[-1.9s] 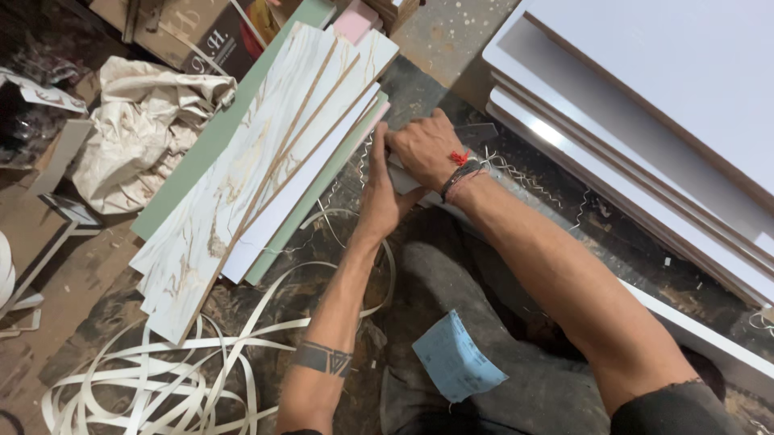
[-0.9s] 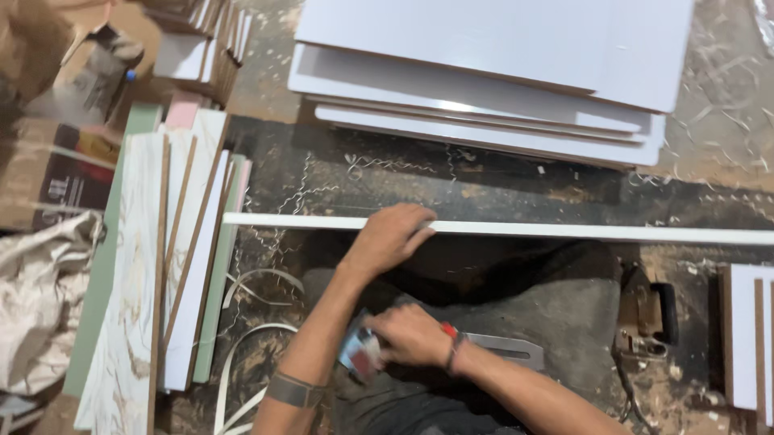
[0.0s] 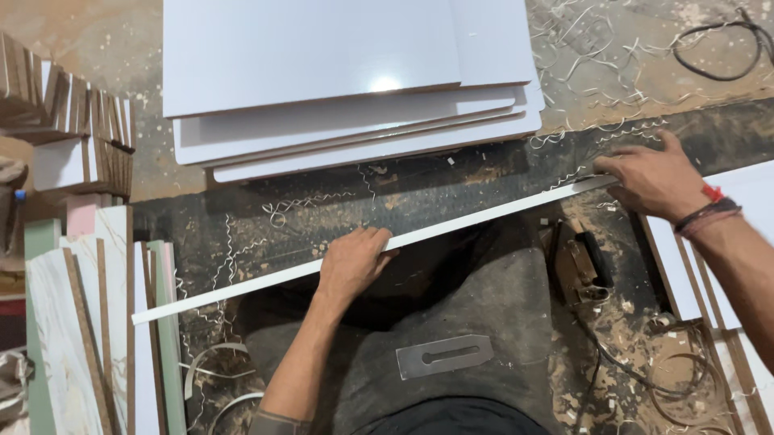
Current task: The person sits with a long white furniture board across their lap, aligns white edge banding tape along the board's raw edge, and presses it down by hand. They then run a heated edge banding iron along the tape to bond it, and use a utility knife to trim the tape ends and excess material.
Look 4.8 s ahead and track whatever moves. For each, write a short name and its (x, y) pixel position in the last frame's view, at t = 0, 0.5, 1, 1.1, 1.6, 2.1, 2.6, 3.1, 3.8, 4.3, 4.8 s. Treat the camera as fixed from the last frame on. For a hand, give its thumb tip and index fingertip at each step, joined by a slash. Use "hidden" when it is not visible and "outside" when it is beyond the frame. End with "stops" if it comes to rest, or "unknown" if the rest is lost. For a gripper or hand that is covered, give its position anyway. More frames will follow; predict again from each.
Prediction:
long white board: (393, 244) (383, 246) (386, 240) (383, 238) (382, 237) (373, 233) (373, 235) (372, 232) (382, 230) (394, 230) (429, 222)
blue-backed sandpaper piece: (595, 182) (607, 174) (413, 235) (508, 204) (435, 227) (402, 228) (383, 233) (482, 206) (656, 173) (553, 194) (514, 189)
left hand: (395, 252)/(380, 245) (396, 249)/(379, 242) (390, 247)/(371, 238) (393, 248)/(368, 240) (386, 244)/(363, 236) (385, 242)/(365, 230) (382, 239)/(363, 229) (384, 241)/(360, 231) (381, 243)/(360, 231) (251, 277)/(219, 263) (319, 266)/(282, 263)
right hand: (609, 181)/(592, 157) (613, 184)/(607, 162) (423, 260)/(416, 224) (516, 224)/(505, 195) (459, 237)/(434, 213) (437, 238)/(411, 218) (408, 237)/(388, 225) (483, 232)/(470, 194) (641, 168)/(651, 168) (558, 212)/(531, 176) (532, 207)/(511, 179)

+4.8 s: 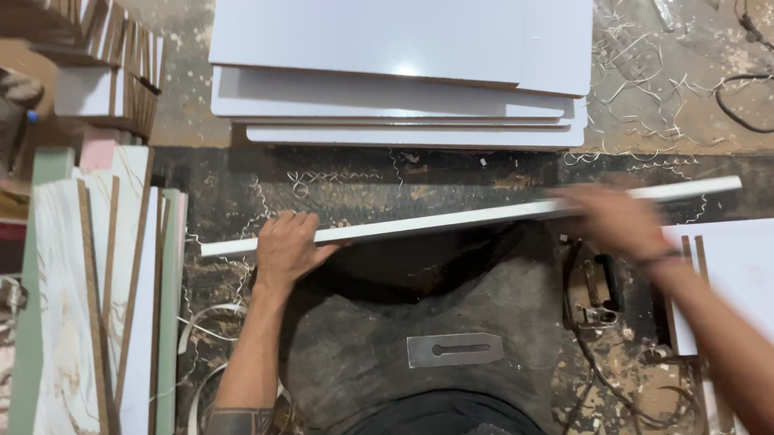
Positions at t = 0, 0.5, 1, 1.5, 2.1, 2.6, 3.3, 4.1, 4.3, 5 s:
long white board: (466, 220) (507, 209) (549, 215) (524, 215) (525, 212) (537, 212) (550, 207) (571, 216) (578, 214) (523, 255)
blue-backed sandpaper piece: (556, 203) (470, 213) (395, 228) (592, 196) (509, 209) (345, 239) (452, 221) (559, 197) (605, 199) (580, 180)
left hand: (347, 244)/(311, 234) (389, 238)/(359, 226) (375, 242)/(357, 215) (320, 228)/(300, 220) (325, 241)/(304, 237) (332, 239)/(313, 230) (342, 242)/(324, 239) (350, 248)/(338, 239) (348, 239)/(338, 232) (203, 235)/(182, 231)
right hand: (567, 223)/(552, 193) (483, 229)/(462, 203) (411, 236)/(389, 219) (589, 214)/(571, 182) (509, 237)/(489, 193) (365, 259)/(335, 227) (465, 240)/(435, 210) (562, 221)/(548, 180) (596, 208)/(587, 184) (575, 210)/(575, 171)

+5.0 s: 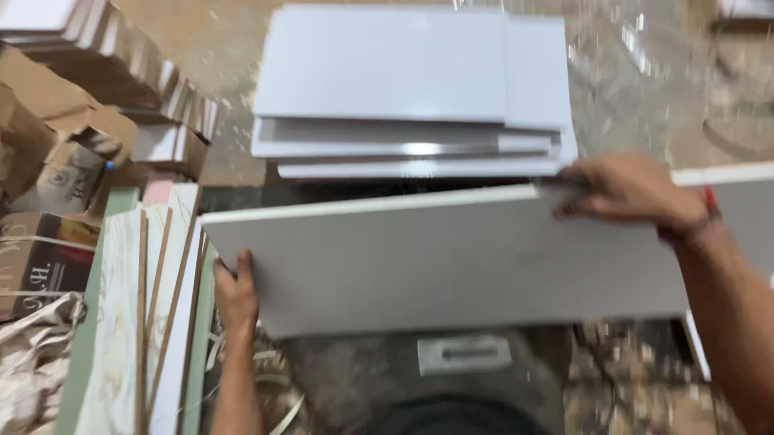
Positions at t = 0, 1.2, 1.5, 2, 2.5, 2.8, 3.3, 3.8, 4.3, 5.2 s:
long white board: (514, 256) (470, 262) (470, 265) (468, 263) (483, 259) (484, 262) (487, 254) (502, 258) (486, 253) (476, 256)
blue-backed sandpaper piece: (559, 190) (490, 192) outside outside (452, 200) (449, 205) (453, 168) (262, 199) (276, 197) (461, 185)
left hand: (243, 244)/(226, 244) (437, 199)/(432, 192) (441, 206)/(437, 203) (433, 208)/(433, 201) (433, 206)/(429, 174) (454, 222)/(448, 173) (448, 211)/(480, 157) (289, 191)/(269, 169) (303, 194)/(274, 176) (528, 208)/(500, 183)
right hand: (557, 215)/(555, 183) (500, 218)/(497, 193) outside outside (463, 214)/(459, 187) (456, 223)/(454, 210) (528, 170)/(531, 188) (545, 171)/(556, 199) (557, 172)/(569, 202) (556, 170)/(564, 195)

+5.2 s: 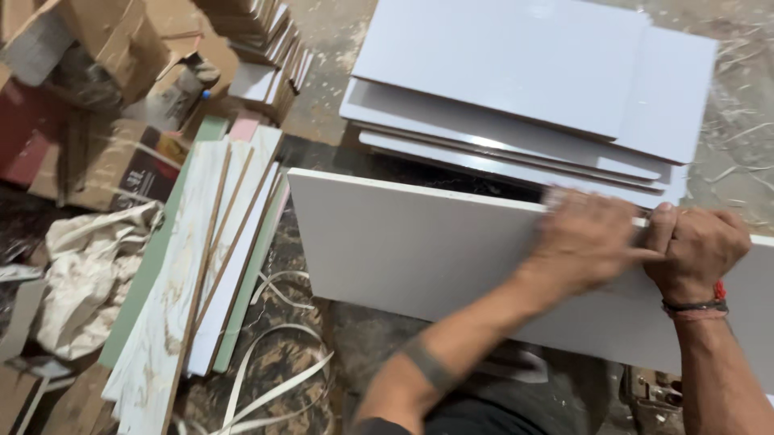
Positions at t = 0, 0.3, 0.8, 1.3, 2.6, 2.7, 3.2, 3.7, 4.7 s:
long white board: (544, 275) (568, 283) (574, 283) (597, 290) outside outside outside outside outside
blue-backed sandpaper piece: (556, 201) (331, 175) (466, 187) (248, 226) (571, 327) (580, 344) (612, 369) (544, 343) (541, 323)
left hand: (630, 244)/(602, 209) (384, 185)/(378, 175) (548, 223)/(526, 200) (278, 233)/(274, 208) (582, 363)/(594, 362) (585, 372)/(601, 374) (608, 402)/(642, 408) (534, 354)/(557, 351) (484, 337)/(479, 314)
right hand: (669, 210)/(667, 239) (669, 213)/(668, 248) (687, 216)/(683, 253) (640, 300)/(674, 273) outside outside outside outside (544, 327)/(541, 313)

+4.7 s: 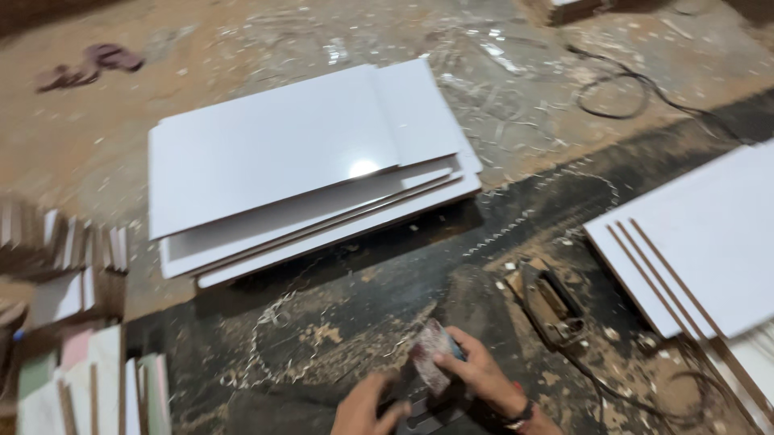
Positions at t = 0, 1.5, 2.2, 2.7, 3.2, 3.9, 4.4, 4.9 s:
blue-backed sandpaper piece: (433, 353) (521, 298) (507, 276) hidden hidden hidden hidden hidden
shorter white board with raw edge: (272, 147) (272, 147) (272, 147) (279, 142) (283, 152) (321, 204) (347, 268) (354, 279)
white edge banding tape: hidden outside outside (278, 414) (293, 380) (298, 387) outside outside
left hand: (403, 398)/(390, 376) outside (209, 425)/(231, 419) (276, 426)/(265, 419) (303, 407)/(298, 395) (303, 416)/(293, 396) (278, 326)/(280, 326) (297, 335)/(301, 332)
right hand: (435, 356)/(429, 342) (494, 296)/(506, 297) (486, 260)/(495, 263) (372, 190)/(378, 136) (346, 200)/(365, 193) (394, 261)/(404, 249) (404, 339)/(409, 325) (430, 353)/(434, 322)

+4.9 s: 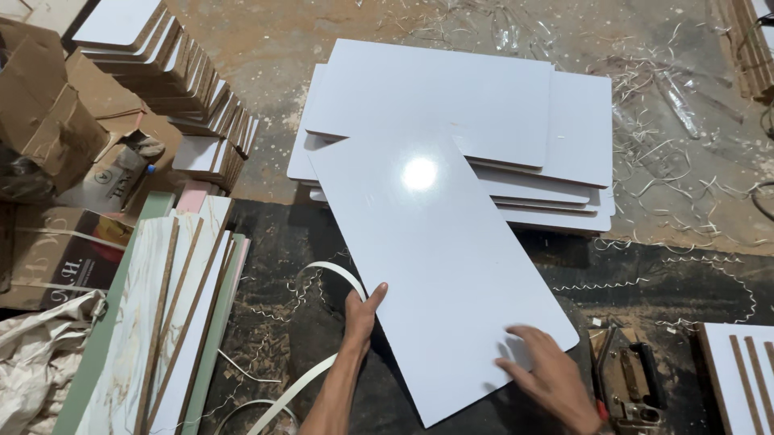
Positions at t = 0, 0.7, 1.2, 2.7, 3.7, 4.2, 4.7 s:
shorter white board with raw edge: (435, 260) (483, 233) (531, 201) (588, 264) (531, 247) (536, 241) (545, 242)
white edge banding tape: (329, 360) (397, 328) (374, 343) (374, 209) (440, 186) (455, 183) (471, 176)
left hand: (385, 284)/(385, 283) (479, 279)/(474, 244) (425, 261)/(435, 251) (434, 207)/(415, 222) (441, 203)/(444, 169) (426, 215)/(442, 168) (431, 190)/(428, 169)
right hand: (498, 364)/(508, 338) (445, 188)/(457, 170) (588, 265)/(607, 221) (678, 253)/outside (621, 186)/(595, 149) (649, 189)/(619, 162) (676, 182)/(659, 161)

